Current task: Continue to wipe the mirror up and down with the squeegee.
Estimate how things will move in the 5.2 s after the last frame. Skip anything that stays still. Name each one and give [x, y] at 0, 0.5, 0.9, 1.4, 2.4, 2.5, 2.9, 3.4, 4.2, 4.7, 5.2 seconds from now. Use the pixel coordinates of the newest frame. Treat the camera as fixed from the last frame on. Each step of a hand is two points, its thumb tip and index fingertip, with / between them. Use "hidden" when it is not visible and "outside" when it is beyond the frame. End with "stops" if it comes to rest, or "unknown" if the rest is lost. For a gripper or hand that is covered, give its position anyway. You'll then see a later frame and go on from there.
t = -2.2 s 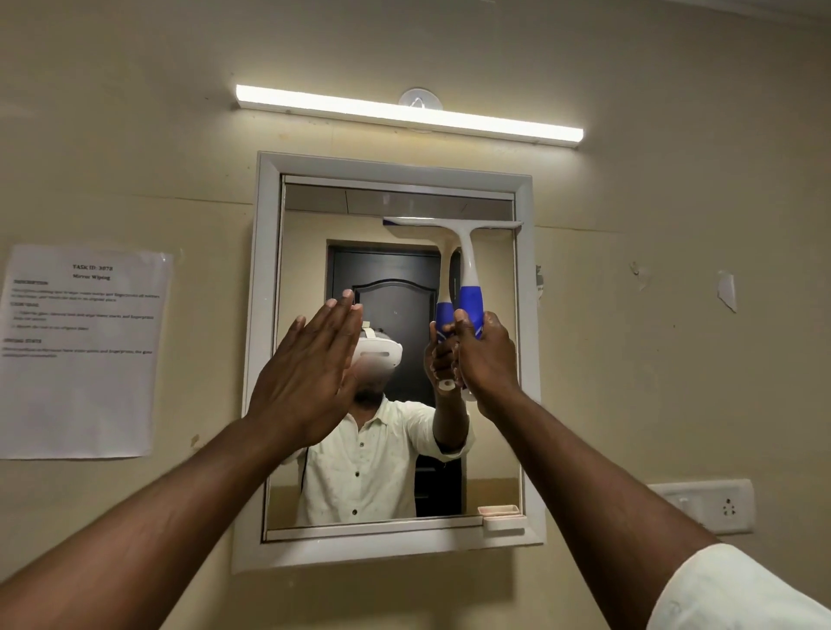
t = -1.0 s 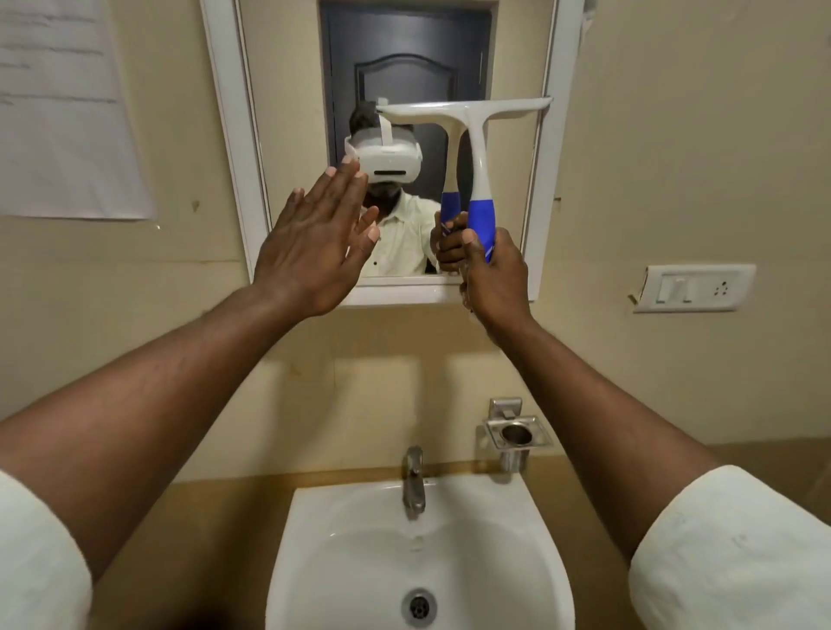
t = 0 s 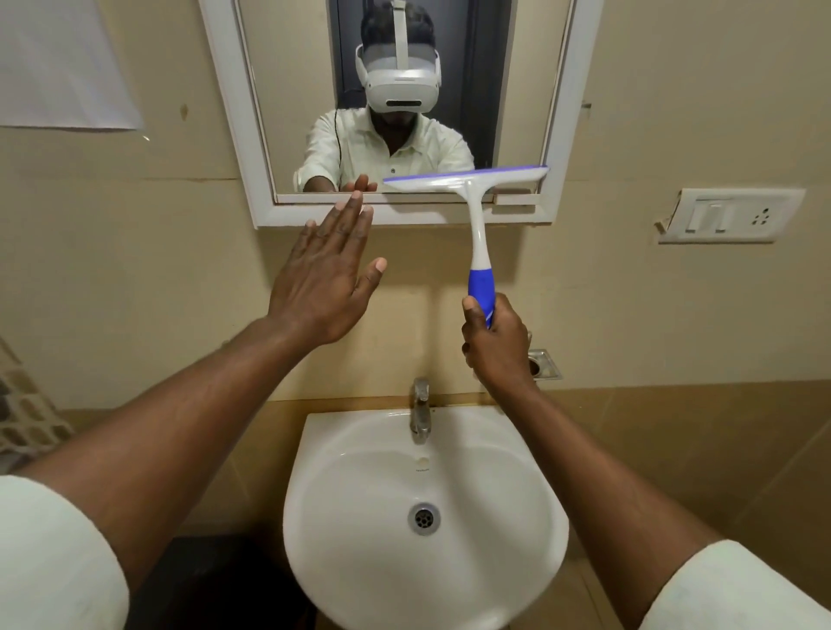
white squeegee with blue handle: [480, 260] [472, 261] outside outside outside outside outside [388, 8] [380, 218] [380, 279] outside
left hand: [380, 258]/[365, 202] [331, 214]/[310, 141] outside outside outside outside outside [256, 29]/outside [270, 187]/[248, 121] [282, 245]/[261, 185] [220, 87]/[185, 0]
right hand: [465, 295]/[470, 314] [454, 299]/[455, 320] [377, 13]/[376, 49] outside outside outside outside [362, 52]/[378, 75] [362, 251]/[369, 275] [365, 310]/[370, 331] outside/[316, 40]

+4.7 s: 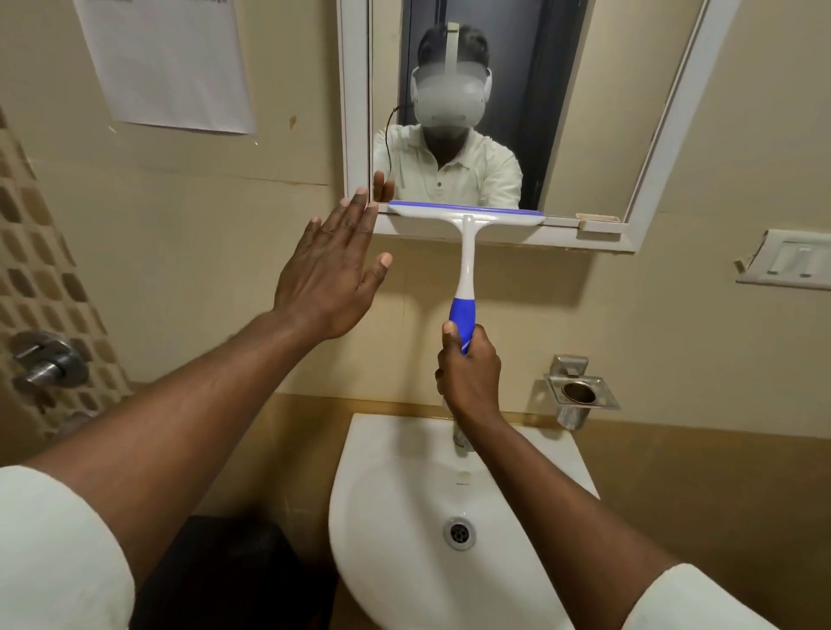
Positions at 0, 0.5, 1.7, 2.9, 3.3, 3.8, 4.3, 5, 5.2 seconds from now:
white squeegee with blue handle: [465, 292] outside outside [447, 192] [440, 250] [438, 281] [440, 287] [433, 156] [406, 164]
left hand: [385, 252]/[372, 196] [366, 108]/[345, 30] [372, 14]/outside [373, 182]/[357, 112] [375, 233]/[359, 171] [371, 271]/[356, 213] [372, 280]/[354, 221] [395, 241]/[386, 206] [315, 260]/[297, 217]
right hand: [447, 320]/[449, 341] [455, 32]/[451, 69] outside [426, 222]/[429, 239] [423, 277]/[425, 295] [422, 311]/[425, 323] [426, 317]/[430, 331] [432, 197]/[419, 222] [405, 202]/[393, 233]

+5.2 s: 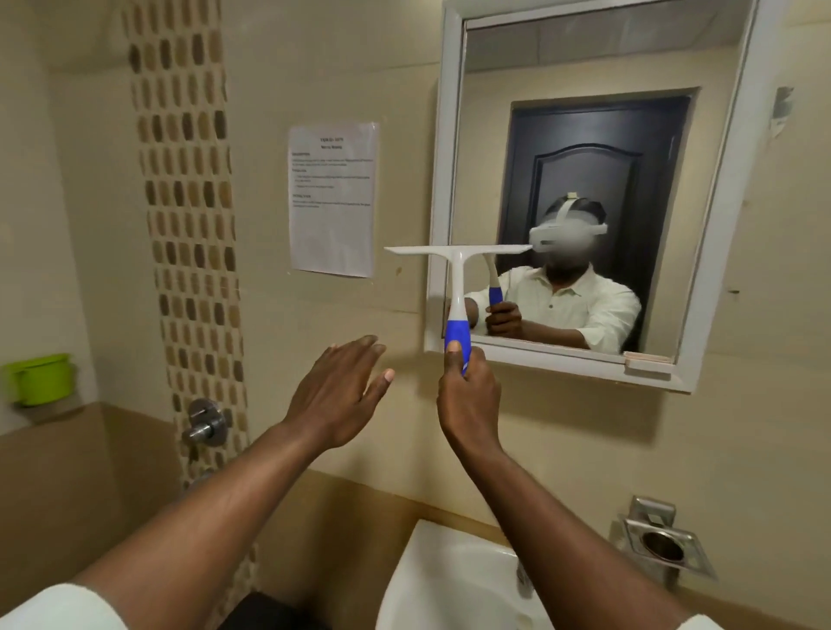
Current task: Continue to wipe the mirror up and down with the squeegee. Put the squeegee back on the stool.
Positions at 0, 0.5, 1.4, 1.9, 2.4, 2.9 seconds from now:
white squeegee with blue handle: [457, 313] [361, 346] [276, 478] [278, 569] outside outside
left hand: [389, 372]/[385, 341] [266, 396]/[261, 364] [168, 494]/[175, 471] [187, 579]/[191, 555] outside/[189, 627] outside
right hand: [453, 338]/[446, 358] [357, 369]/[353, 396] [260, 500]/[272, 509] [262, 588]/[279, 593] outside outside

